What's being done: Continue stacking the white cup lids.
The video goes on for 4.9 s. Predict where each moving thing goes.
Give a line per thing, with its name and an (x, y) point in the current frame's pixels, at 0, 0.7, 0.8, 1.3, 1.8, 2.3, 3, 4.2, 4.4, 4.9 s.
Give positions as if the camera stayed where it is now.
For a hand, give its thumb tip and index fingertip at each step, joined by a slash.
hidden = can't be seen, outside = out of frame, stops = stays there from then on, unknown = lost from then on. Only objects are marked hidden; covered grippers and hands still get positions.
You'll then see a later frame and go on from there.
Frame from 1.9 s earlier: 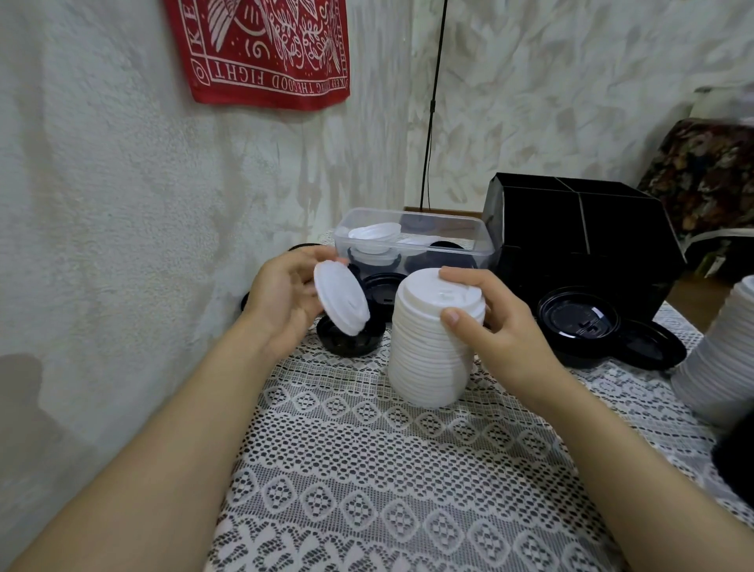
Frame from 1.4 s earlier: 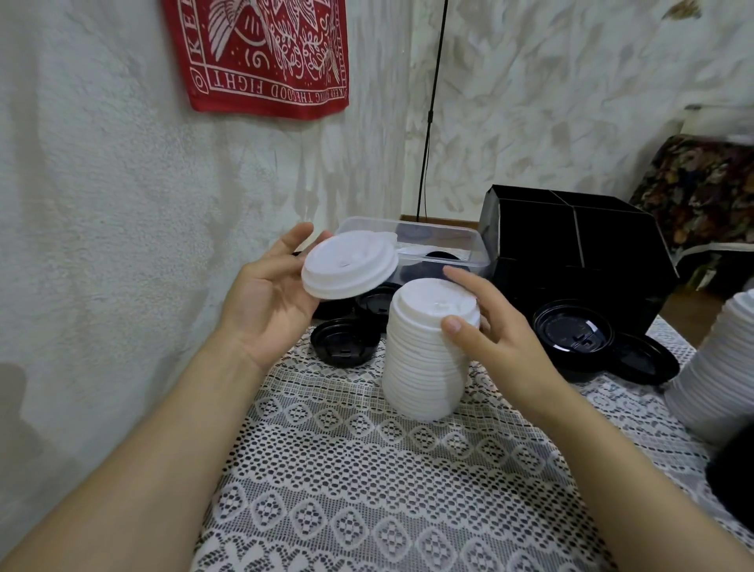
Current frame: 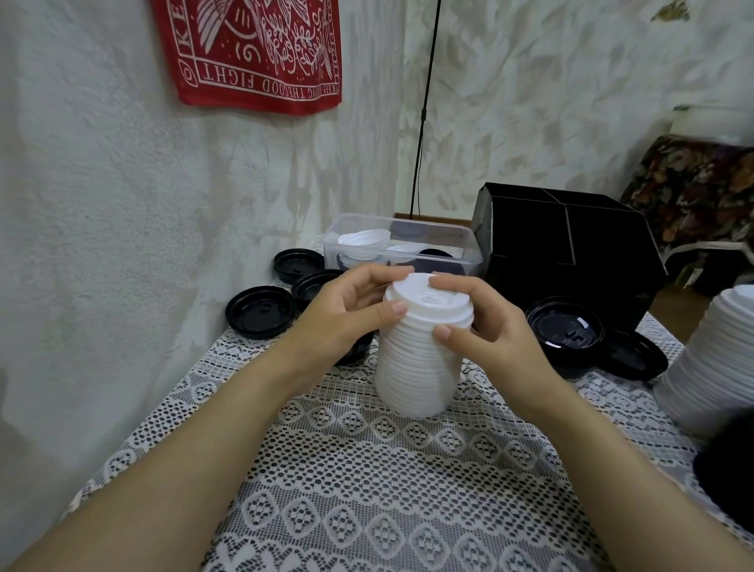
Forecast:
white cup lid: (430, 297) (430, 300) (430, 299) (452, 306) (693, 241) outside outside outside outside outside
stack of white cup lids: (421, 354) (424, 354) (424, 354) (447, 368) (679, 324) outside outside outside outside outside
left hand: (404, 307)/(411, 276) (404, 316)/(420, 280) (409, 315)/(420, 279) (424, 314)/(444, 297) (651, 259)/(630, 249) outside outside outside outside outside
right hand: (437, 330)/(429, 285) (433, 336)/(428, 293) (428, 336)/(429, 290) (446, 343)/(470, 274) (695, 294)/(726, 202) outside outside outside outside outside

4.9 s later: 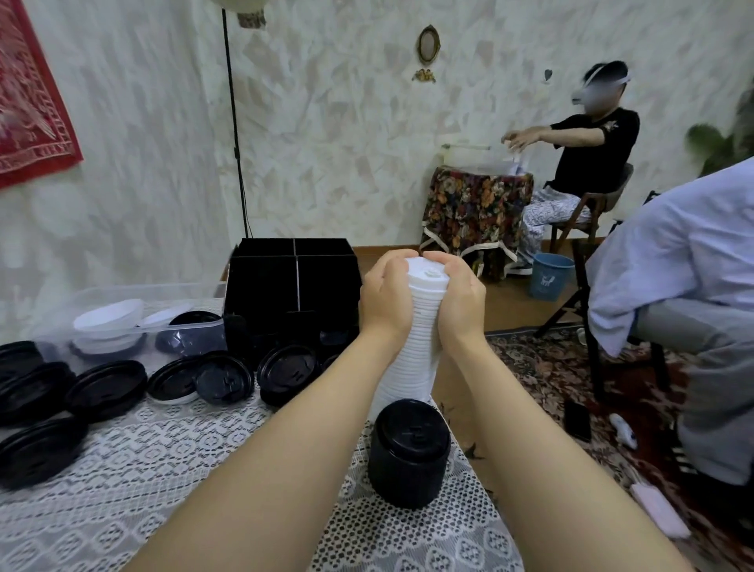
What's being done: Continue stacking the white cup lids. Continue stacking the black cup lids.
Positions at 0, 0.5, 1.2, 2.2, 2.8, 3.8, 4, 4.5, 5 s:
white cup lid: (425, 272) (413, 257) (406, 257) (406, 257) (406, 257) (406, 257) (406, 257) hidden hidden
stack of white cup lids: (422, 316) (410, 301) (400, 295) stops
short stack of black cup lids: (289, 377) (289, 377) (289, 377) (286, 375) (258, 385) (164, 429) (165, 436) (170, 413) (170, 413)
black cup lid: hidden hidden hidden (285, 365) (258, 374) (170, 411) (170, 406) (144, 404) (82, 455)
left hand: (404, 262)/(426, 258) (390, 239)/(409, 240) (322, 250)/(340, 246) (279, 383)/(264, 347) (250, 390)/(245, 356) (156, 404)/(153, 405) (156, 402)/(151, 410) (139, 392)/(136, 394) (103, 396)/(130, 394)
right hand: (448, 262)/(425, 258) (433, 237)/(412, 233) (414, 211)/(405, 178) (295, 368)/(317, 338) (264, 378)/(294, 346) (209, 383)/(200, 374) (209, 383)/(201, 368) (166, 417)/(178, 361) (110, 494)/(120, 385)

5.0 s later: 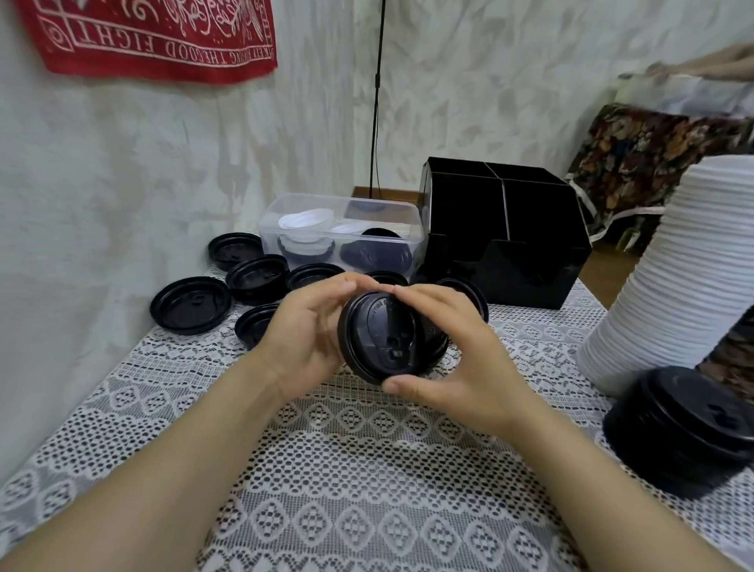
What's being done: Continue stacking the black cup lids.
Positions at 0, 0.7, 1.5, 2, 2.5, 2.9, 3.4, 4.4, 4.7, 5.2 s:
black cup lid: (383, 337) (380, 411) (392, 367) (391, 368) (394, 379) (394, 379) (394, 379) hidden hidden hidden
black cup lid: hidden (407, 319) (435, 297) (444, 306) (440, 282) (414, 324) (396, 329) (392, 363) (393, 365) (394, 372)
left hand: (363, 286)/(386, 290) (365, 346)/(381, 355) (386, 388)/(401, 324) (386, 389)/(404, 325) (408, 350)/(396, 275) (417, 372)/(409, 281) (373, 326)/(398, 299) (380, 384)/(390, 330) (387, 385)/(404, 331) (389, 389)/(397, 323)
right hand: (379, 383)/(388, 277) (377, 450)/(363, 352) (448, 324)/(443, 309) (439, 317)/(447, 325) (478, 275)/(475, 287) (449, 303)/(433, 300) (423, 302)/(412, 293) (398, 396)/(385, 328) (399, 394)/(388, 328) (452, 320)/(449, 313)

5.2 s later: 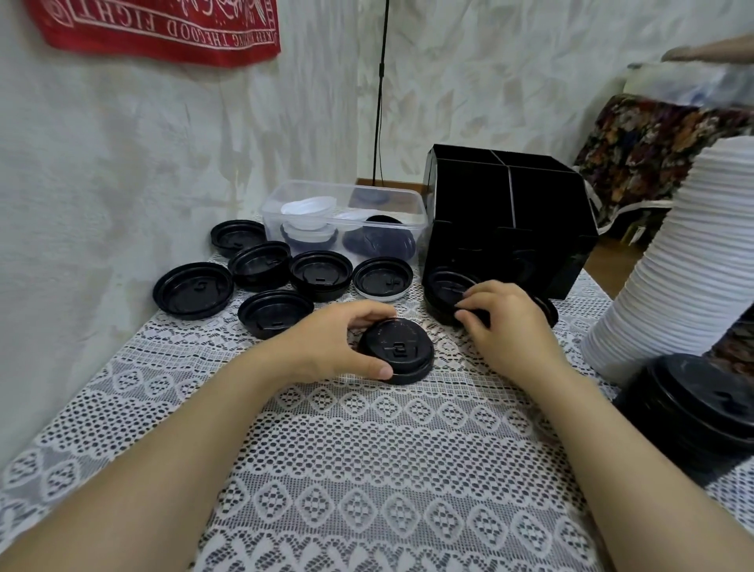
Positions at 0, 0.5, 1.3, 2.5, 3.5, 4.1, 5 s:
black cup lid: (452, 291) (471, 247) (403, 311) (405, 344) (397, 347) stops
black cup lid: hidden hidden hidden (446, 297) (451, 293) (452, 305) (413, 282)
left hand: (392, 375)/(400, 310) (394, 374)/(402, 305) (426, 343)/(406, 264) (428, 371)/(411, 309) (431, 374)/(406, 304) (399, 275)/(417, 277) (427, 334)/(397, 239)
right hand: (456, 308)/(453, 301) (492, 258)/(485, 256) (488, 264)/(474, 260) (447, 311)/(443, 306) (445, 308)/(461, 306) (477, 262)/(444, 275) (426, 328)/(426, 255)

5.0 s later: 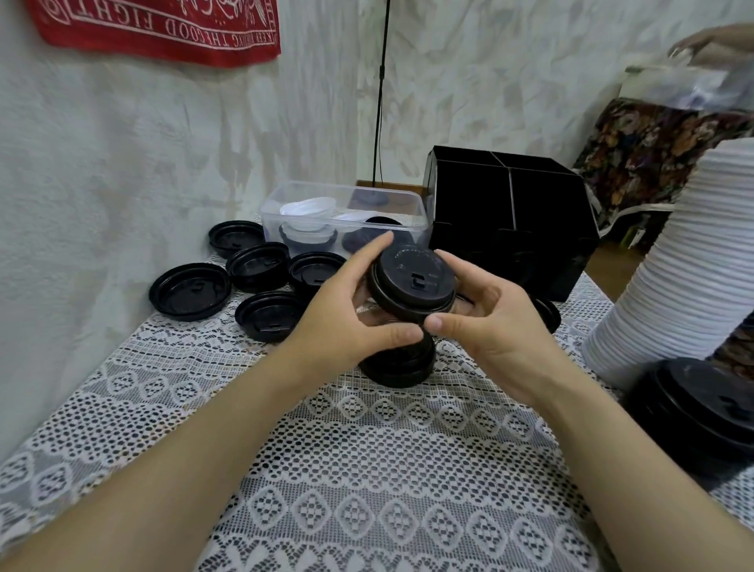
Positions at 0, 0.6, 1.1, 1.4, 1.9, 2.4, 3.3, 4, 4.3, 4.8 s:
black cup lid: (412, 283) (399, 323) (403, 338) (404, 341) (398, 340) hidden hidden hidden hidden hidden
black cup lid: hidden (454, 309) (454, 309) (452, 309) (459, 295) (457, 365) (401, 321) (409, 339) stops
black cup lid: (547, 315) (547, 315) (547, 315) (547, 315) (547, 315) (547, 315) (547, 315) (505, 314) (512, 299) (474, 308)
left hand: (426, 337)/(396, 240) (422, 358)/(421, 288) (426, 371)/(425, 313) (420, 378)/(425, 315) (387, 278)/(400, 271) (425, 332)/(436, 279) (421, 347)/(406, 269) (427, 373)/(420, 302) (427, 378)/(420, 301) (407, 286)/(413, 261)
right hand: (425, 330)/(425, 256) (515, 258)/(501, 240) (449, 307)/(448, 285) (436, 333)/(437, 310) (478, 262)/(455, 263) (443, 287)/(419, 290) (520, 261)/(500, 254) (488, 320)/(498, 292) (501, 295)/(498, 287) (486, 260)/(459, 274)

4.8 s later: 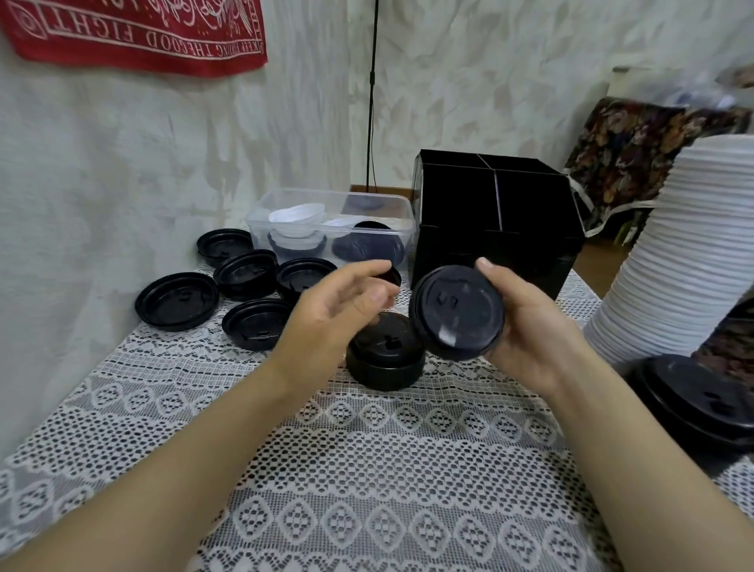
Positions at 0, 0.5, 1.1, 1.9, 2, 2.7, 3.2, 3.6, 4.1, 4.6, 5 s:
black cup lid: (457, 311) (406, 289) (352, 269) (389, 326) (390, 330) (389, 334) (389, 334) hidden hidden hidden hidden
black cup lid: hidden hidden (454, 310) (454, 310) (454, 310) (454, 312) (462, 293) (387, 331) (394, 289) (393, 319) (396, 331)
left hand: (389, 291)/(397, 266) (392, 303)/(382, 254) (390, 297)/(350, 240) (412, 361)/(404, 301) (413, 367)/(409, 309) (404, 361)/(406, 309) (417, 353)/(412, 296) (366, 294)/(379, 273) (375, 325)/(372, 257) (387, 388)/(374, 275) (385, 384)/(374, 279)
right hand: (469, 263)/(443, 277) (437, 281)/(417, 274) (500, 259)/(472, 257) (504, 271)/(483, 265) (503, 272)/(482, 266) (443, 335)/(446, 296) (440, 305)/(470, 280) (402, 380)/(382, 292) (380, 342)/(410, 244) (390, 349)/(391, 284) (394, 357)/(376, 313)

